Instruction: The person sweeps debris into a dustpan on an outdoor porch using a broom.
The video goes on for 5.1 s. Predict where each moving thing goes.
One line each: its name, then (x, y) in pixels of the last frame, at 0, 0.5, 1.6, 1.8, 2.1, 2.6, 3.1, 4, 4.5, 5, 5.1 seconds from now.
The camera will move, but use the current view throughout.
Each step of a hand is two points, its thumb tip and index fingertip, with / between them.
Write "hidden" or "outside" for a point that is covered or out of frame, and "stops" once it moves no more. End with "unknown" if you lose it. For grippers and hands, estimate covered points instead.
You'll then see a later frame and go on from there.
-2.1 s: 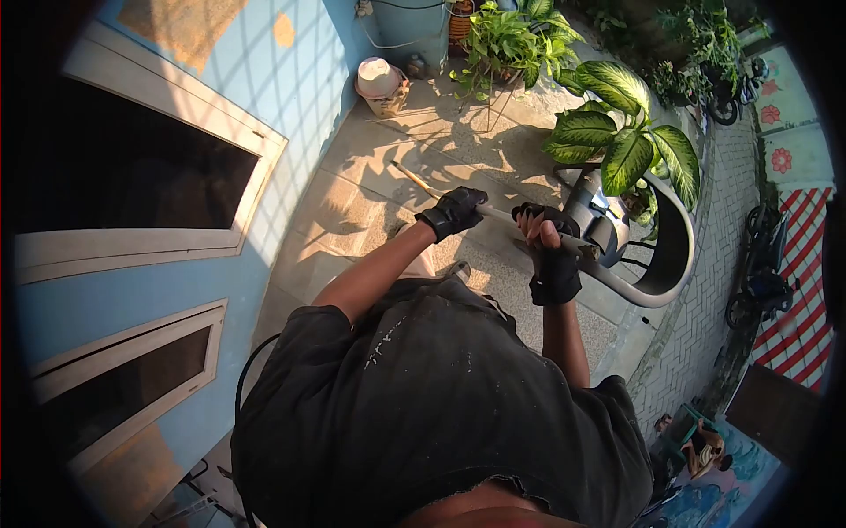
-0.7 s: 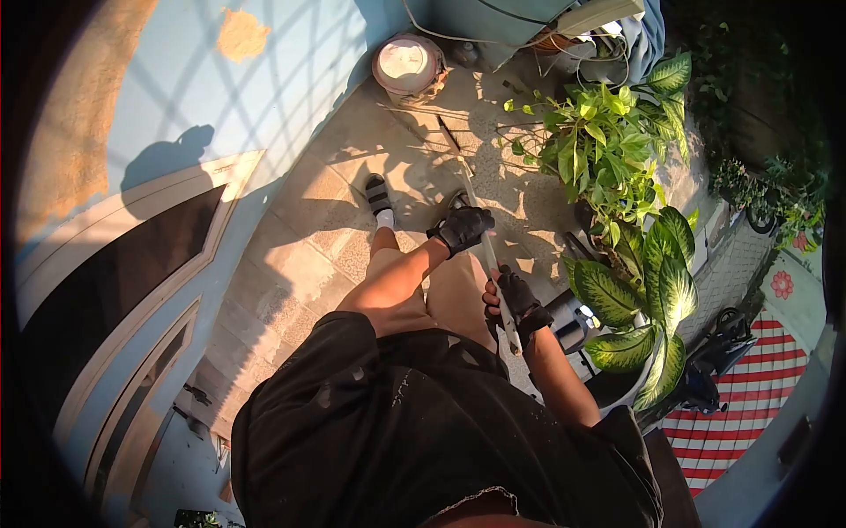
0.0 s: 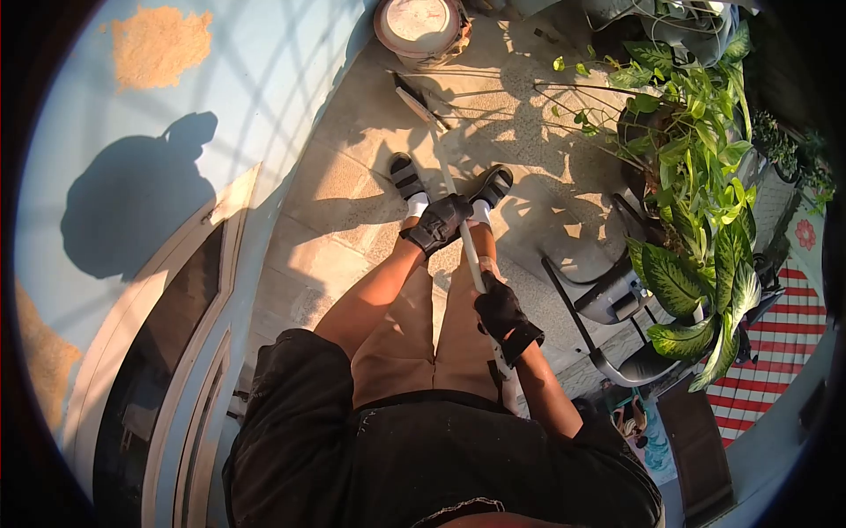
white-handled broom: (449, 182) (462, 181) (435, 180) (419, 136) (383, 157) (411, 152) (391, 165) (457, 249) (504, 384) (515, 473) (505, 476)
left hand: (469, 219)/(461, 213) (485, 225)/(479, 220) (465, 213)/(458, 205) (438, 159)/(434, 148) (409, 169)/(408, 180) (462, 200)/(458, 196) (447, 210)/(440, 203) (496, 283)/(499, 256) (566, 346)/(558, 346) (504, 409)/(497, 407) (495, 416)/(488, 417)
right hand: (472, 290)/(480, 260) (482, 302)/(491, 275) (470, 270)/(464, 243) (437, 201)/(437, 192) (414, 203)/(421, 214) (472, 243)/(474, 217) (457, 252)/(457, 224) (558, 339)/(548, 306) (616, 388)/(603, 382) outside outside

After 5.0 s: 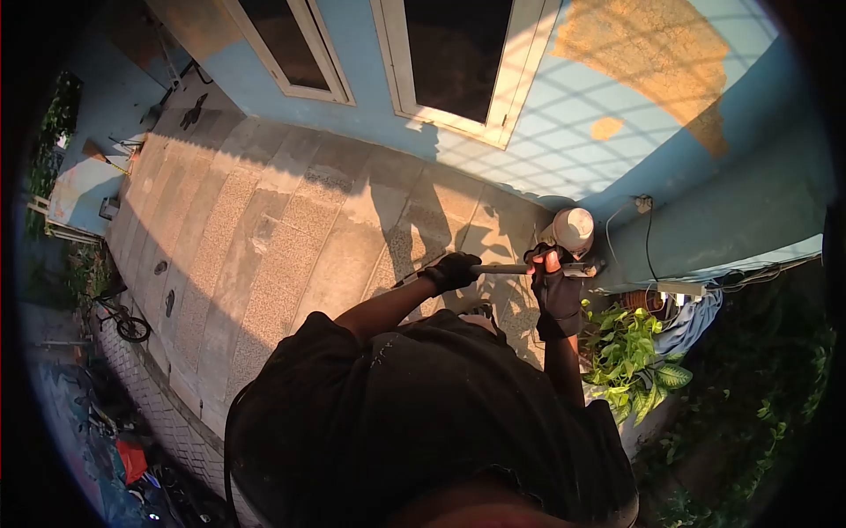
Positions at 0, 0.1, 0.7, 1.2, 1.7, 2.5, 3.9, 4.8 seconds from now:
white-handled broom: (486, 269) (450, 279) (280, 286) (195, 239) (149, 244) (124, 182) (157, 100) (172, 81)
left hand: (477, 276)/(475, 271) (446, 283)/(444, 277) (306, 282)/(305, 285) (218, 246)/(217, 251) (168, 249)/(168, 255) (139, 190)/(137, 195) (163, 106)/(165, 101) (203, 56)/(206, 51)
right hand: (549, 254)/(537, 261) (513, 266)/(502, 276) (269, 240)/(283, 260) (178, 186)/(186, 194) (132, 208)/(135, 212) (115, 157)/(117, 160) (149, 96)/(150, 97) (171, 82)/(171, 84)

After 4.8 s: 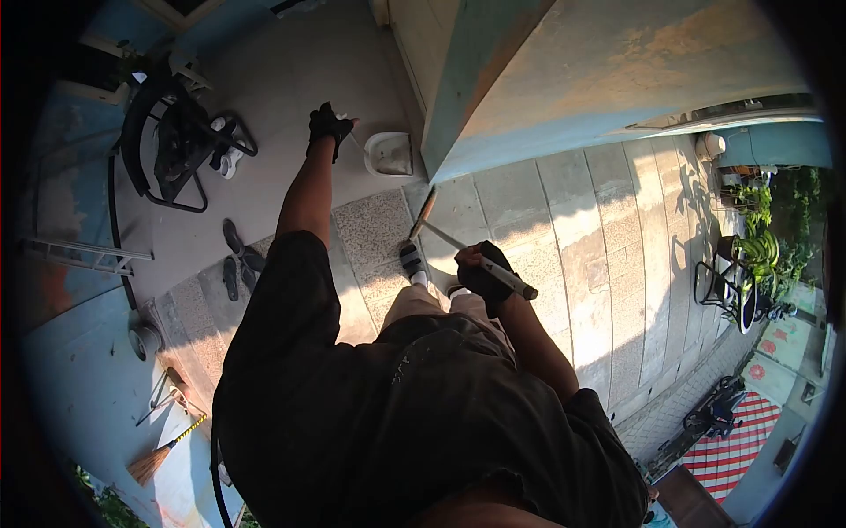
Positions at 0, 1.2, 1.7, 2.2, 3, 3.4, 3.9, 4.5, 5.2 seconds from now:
white-handled broom: (452, 242) (567, 319) (612, 371) (659, 350) (713, 329) (729, 319) (749, 288) (763, 261) (768, 223)
white long-handled dustpan: (385, 153) (452, 239) (559, 240) (608, 240) (641, 243) (662, 238) (681, 220) (701, 204) (695, 183)
left hand: (356, 119)/(326, 104) (475, 255)/(470, 265) (612, 275)/(604, 283) (676, 254)/(671, 259) (717, 254)/(715, 258) (731, 248)/(729, 253) (746, 228)/(745, 232) (758, 212)/(757, 215) (753, 187)/(753, 191)
right hand: (478, 246)/(479, 250) (579, 328)/(580, 333) (612, 378)/(609, 381) (659, 362)/(658, 361) (709, 341)/(708, 342) (728, 327)/(727, 328) (749, 295)/(749, 296) (764, 265)/(764, 265) (769, 226)/(770, 227)

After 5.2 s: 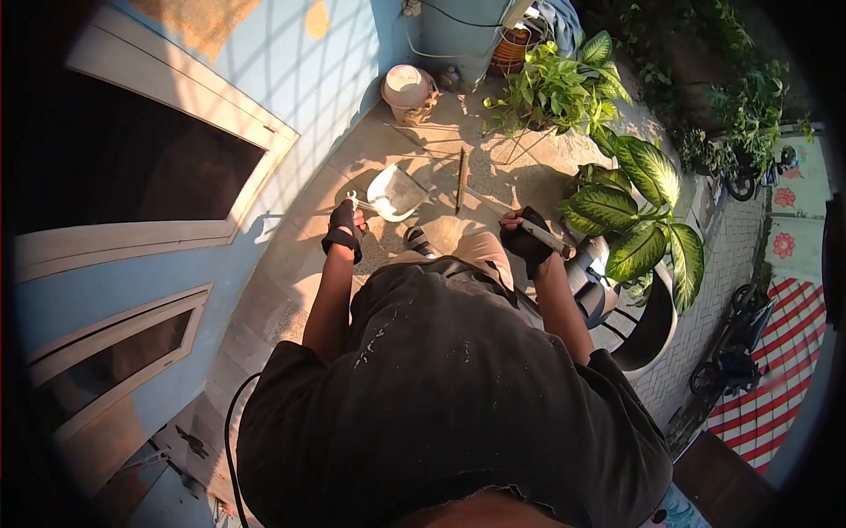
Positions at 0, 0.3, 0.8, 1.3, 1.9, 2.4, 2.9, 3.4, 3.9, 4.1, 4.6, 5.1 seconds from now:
white-handled broom: (500, 209) (500, 152) (477, 102) (452, 106) (443, 95) (432, 96) (419, 111) (428, 144) (400, 155) (422, 163) (412, 160) (412, 161)
white long-handled dustpan: (393, 194) (387, 156) (377, 138) (353, 149) (349, 141) (338, 138) (336, 151) (340, 181) (338, 222) (336, 213) (335, 203) (340, 210)
left hand: (348, 197)/(353, 205) (346, 177)/(352, 184) (340, 187)/(348, 192) (326, 186)/(334, 190) (361, 157)/(345, 154) (352, 143)/(345, 146) (331, 163)/(327, 170) (338, 258)/(347, 262) (356, 297)/(361, 302) (351, 290)/(357, 295) (346, 276)/(354, 278) (356, 277)/(360, 286)
right hand: (516, 212)/(518, 214) (515, 148)/(515, 150) (496, 99)/(498, 100) (477, 103)/(478, 104) (461, 92)/(469, 93) (463, 89)/(468, 89) (462, 107)/(459, 105) (467, 125)/(466, 126) (418, 141)/(422, 142) (435, 144)/(440, 143) (428, 144)/(433, 145) (427, 151)/(431, 151)

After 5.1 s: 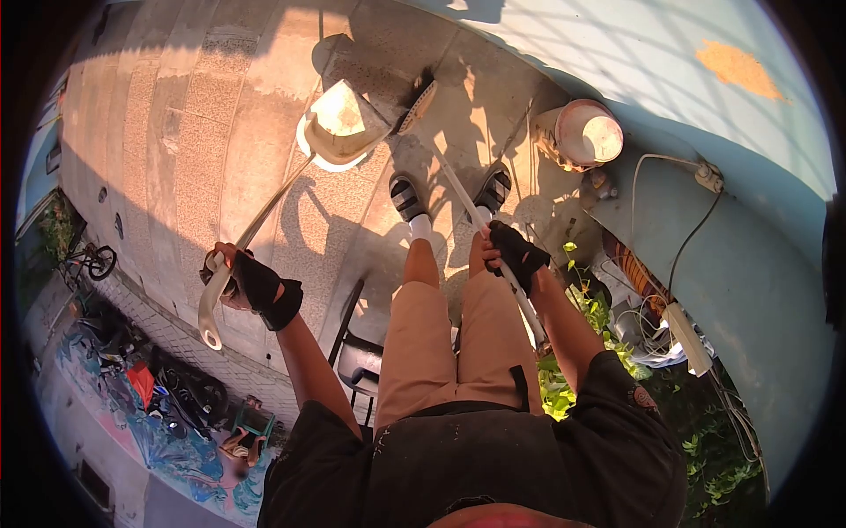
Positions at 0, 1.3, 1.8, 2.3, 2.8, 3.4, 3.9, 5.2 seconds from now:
white-handled broom: (468, 203) (464, 214) (475, 196) (495, 180) (473, 180) (493, 149) (469, 114) (501, 181)
white long-handled dustpan: (338, 128) (339, 128) (347, 132) (348, 135) (353, 134) (342, 141) (364, 140) (355, 129)
left hand: (222, 243)/(216, 252) (224, 249)/(222, 256) (227, 251)/(228, 257) (238, 250)/(229, 257) (238, 251)/(232, 259) (238, 251)/(237, 257) (249, 242)/(249, 250) (256, 198)/(261, 206)
right hand: (487, 228)/(488, 235) (480, 242)/(482, 243) (486, 212)/(489, 213) (503, 199)/(505, 200) (475, 193)/(478, 192) (497, 155)/(499, 164) (472, 119)/(476, 127) (509, 222)/(513, 216)

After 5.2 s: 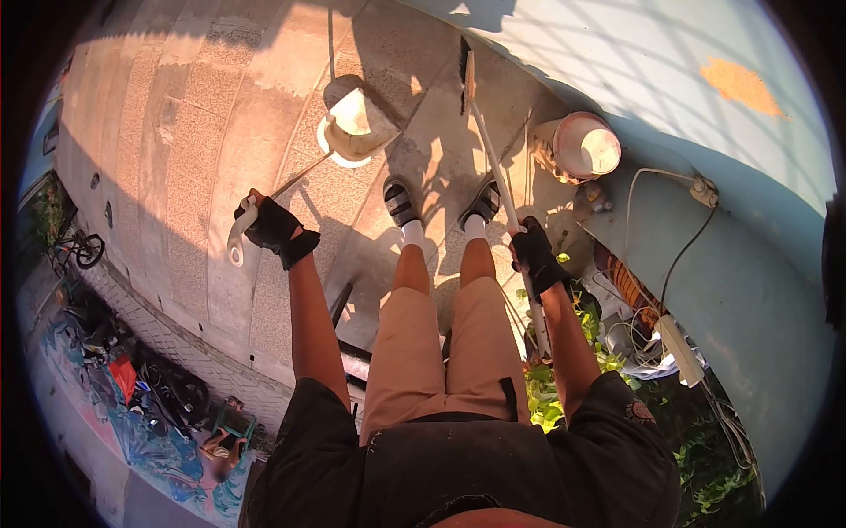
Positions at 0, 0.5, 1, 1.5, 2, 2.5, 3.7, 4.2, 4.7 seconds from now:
white-handled broom: (502, 187) (495, 203) (451, 235) (375, 299) (389, 255) (377, 295) (446, 202) (537, 144) (472, 172)
white long-handled dustpan: (354, 129) (358, 111) stops
left hand: (252, 189)/(257, 198) (261, 154)/(259, 159) (373, 220)/(360, 221) (352, 284)/(357, 288) (419, 251)/(422, 255) (411, 285)/(412, 288) (471, 202)/(475, 207) (553, 162)/(552, 166) (493, 197)/(493, 205)
right hand: (509, 229)/(512, 223) (509, 254)/(514, 249) (511, 306)/(513, 292) (416, 317)/(409, 308) (441, 298)/(440, 287) (438, 325)/(432, 315) (506, 243)/(494, 233) (566, 233)/(564, 213) (503, 275)/(508, 246)

